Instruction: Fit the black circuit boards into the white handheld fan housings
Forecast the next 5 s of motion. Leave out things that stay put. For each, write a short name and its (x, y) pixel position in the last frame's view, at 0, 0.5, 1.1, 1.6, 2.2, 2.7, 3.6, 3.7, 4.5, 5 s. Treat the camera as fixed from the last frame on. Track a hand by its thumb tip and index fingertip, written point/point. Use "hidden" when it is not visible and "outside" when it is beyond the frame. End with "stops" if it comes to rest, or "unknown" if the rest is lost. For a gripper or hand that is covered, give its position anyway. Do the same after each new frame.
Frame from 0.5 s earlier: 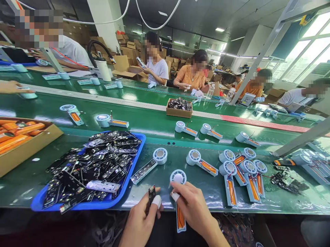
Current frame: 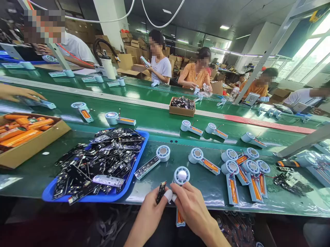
fan housing with orange battery: (181, 192) (179, 192) (177, 192) (176, 193) stops
left hand: (174, 191)/(171, 196) (172, 193)/(171, 193) (167, 191)/(167, 194) (171, 189)/(170, 190) (166, 194)/(169, 204) (162, 197)/(170, 197) (161, 196)/(168, 201) (161, 196)/(167, 202) (163, 194)/(161, 210) (159, 198)/(165, 180)
right hand: (177, 192)/(169, 187) (178, 191)/(171, 194) (177, 194)/(168, 195) (176, 191)/(169, 191) (176, 189)/(172, 196) (174, 191)/(171, 196) (174, 190)/(170, 194) (175, 189)/(170, 192) (191, 187)/(188, 178) (185, 192)/(175, 191)

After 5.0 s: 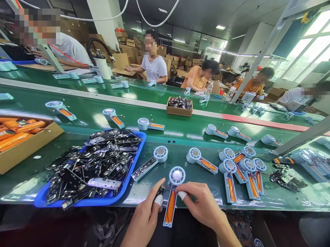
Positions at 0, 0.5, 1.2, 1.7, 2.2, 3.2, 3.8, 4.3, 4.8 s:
black circuit board: (160, 192) (162, 191) (164, 189) (161, 194) (158, 198) (151, 200) (155, 199) (158, 197) (164, 191)
left hand: (158, 199)/(163, 181) (155, 202)/(171, 191) (167, 196)/(173, 195) (166, 197)/(169, 196) (162, 199)/(165, 189) (155, 197)/(163, 187) (150, 201)/(166, 186) (156, 199)/(162, 185) (159, 202)/(166, 190)
right hand: (183, 192)/(174, 192) (181, 195)/(171, 198) (173, 192)/(167, 194) (172, 195)/(165, 196) (172, 190)/(167, 191) (179, 195)/(167, 190) (173, 200)/(168, 205) (170, 190)/(169, 191) (174, 190)/(168, 193)

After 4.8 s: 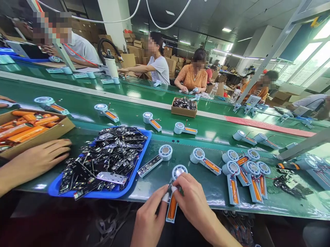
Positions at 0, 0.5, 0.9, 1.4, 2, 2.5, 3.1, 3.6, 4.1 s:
black circuit board: (168, 188) (170, 187) (179, 194) (193, 206) (184, 198) (177, 193) (182, 198) (170, 186) (182, 173)
fan housing with circuit board: (156, 161) (156, 161) (156, 161) (156, 161) (156, 161) (156, 161) (156, 161) (156, 161) (162, 156)
fan housing with orange battery: (175, 191) (172, 190) (178, 190) (178, 192) (169, 180) (172, 188) (175, 184) (168, 175) (181, 167)
left hand: (163, 198)/(170, 188) (163, 195)/(173, 190) (166, 195)/(175, 190) (180, 198)/(178, 191) (170, 182)/(168, 178) (169, 187)/(173, 178) (169, 186)/(172, 181) (166, 180)/(165, 171) (154, 166)/(159, 161)
right hand: (177, 188)/(172, 190) (174, 187)/(168, 187) (174, 189)/(170, 191) (179, 190)/(179, 194) (188, 185)/(183, 183) (174, 192)/(180, 211) (181, 202)/(180, 186) (174, 200)/(170, 174) (184, 187)/(182, 167)

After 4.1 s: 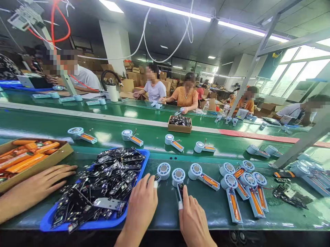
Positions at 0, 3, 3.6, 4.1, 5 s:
fan housing with orange battery: (204, 148) (161, 134) (170, 141) (186, 178) (193, 175)
fan housing with orange battery: (174, 143) (154, 136) (161, 144) (176, 188) (186, 188)
fan housing with orange battery: (132, 138) (147, 139) (153, 147) (168, 194) (177, 182)
fan housing with orange battery: (233, 196) (233, 196) (233, 196) (233, 196) (219, 181)
fan housing with orange battery: (233, 176) (233, 176) (233, 176) (233, 176) (219, 171)
left hand: (152, 186)/(157, 180) (159, 188)/(163, 185) (151, 186)/(154, 180) (161, 180)/(158, 171) (174, 176)/(175, 163)
right hand: (184, 207)/(180, 184) (153, 141)/(157, 137) (153, 157)/(164, 149) (179, 190)/(185, 177) (215, 177)/(220, 163)

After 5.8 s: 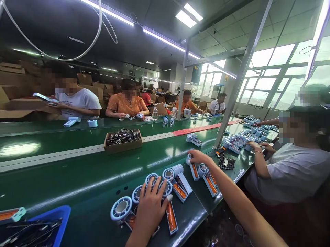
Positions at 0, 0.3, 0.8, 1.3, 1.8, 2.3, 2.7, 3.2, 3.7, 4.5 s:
fan housing with orange battery: (168, 203) (169, 202) (169, 203) (166, 202) (166, 198) stops
fan housing with orange battery: (127, 214) (127, 215) (128, 214) (126, 216) (124, 220) (135, 227) (129, 221) (129, 220) (130, 217) (132, 223)
fan housing with orange battery: (8, 215) (8, 215) (8, 215) (8, 215) (8, 215) (8, 215) (8, 215) (58, 186) (93, 204) (108, 239)
fan housing with orange battery: (181, 177) (180, 176) (181, 175) (186, 181) (183, 184) (179, 179) (180, 182) stops
fan housing with orange battery: (192, 165) (187, 167) (189, 169) (191, 168) (191, 168) (183, 166) (184, 170) stops
fan housing with orange battery: (208, 178) (208, 178) (208, 178) (208, 178) (191, 171) (194, 176) stops
fan housing with orange battery: (212, 175) (212, 175) (212, 175) (212, 175) (196, 165) stops
left hand: (165, 194)/(167, 180) (165, 194)/(166, 180) (165, 194)/(166, 181) (161, 192)/(165, 182) (161, 189)/(162, 180) (136, 202)/(135, 191) (85, 220)/(96, 206) (93, 189)/(87, 181) (98, 224)/(95, 217) outside
right hand: (187, 159)/(188, 155) (187, 177)/(183, 175) (182, 178)/(180, 177) (198, 179)/(194, 179) (187, 173)/(191, 163) (173, 193)/(178, 175) (145, 240)/(132, 225) (143, 237)/(134, 223) (143, 229)/(136, 219) (148, 226)/(139, 221)

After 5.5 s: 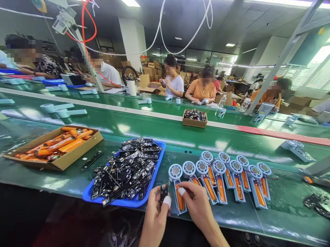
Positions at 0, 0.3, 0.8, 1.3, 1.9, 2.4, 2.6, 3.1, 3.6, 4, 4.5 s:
black circuit board: (163, 194) (170, 196) (168, 197) (159, 201) (166, 202) (167, 202) (167, 202) (159, 205) (160, 203) (165, 197) (166, 195)
fan housing with orange battery: (177, 187) (178, 185) (178, 189) (177, 196) stops
left hand: (168, 197)/(165, 188) (180, 195)/(180, 198) (180, 196)/(178, 196) (172, 199)/(169, 196) (168, 203)/(171, 212) (165, 205)/(171, 206) (164, 206)/(170, 209) (161, 209)/(164, 197) (156, 211)/(172, 196) (165, 203)/(170, 198) (165, 200)/(169, 200)
right hand: (181, 188)/(176, 186) (184, 192)/(181, 194) (193, 203)/(184, 195) (176, 199)/(167, 195) (175, 199)/(171, 204) (173, 199)/(170, 202) (175, 197)/(168, 197) (190, 200)/(183, 186) (179, 198)/(173, 200) (174, 195)/(166, 198) (172, 195)/(166, 198)

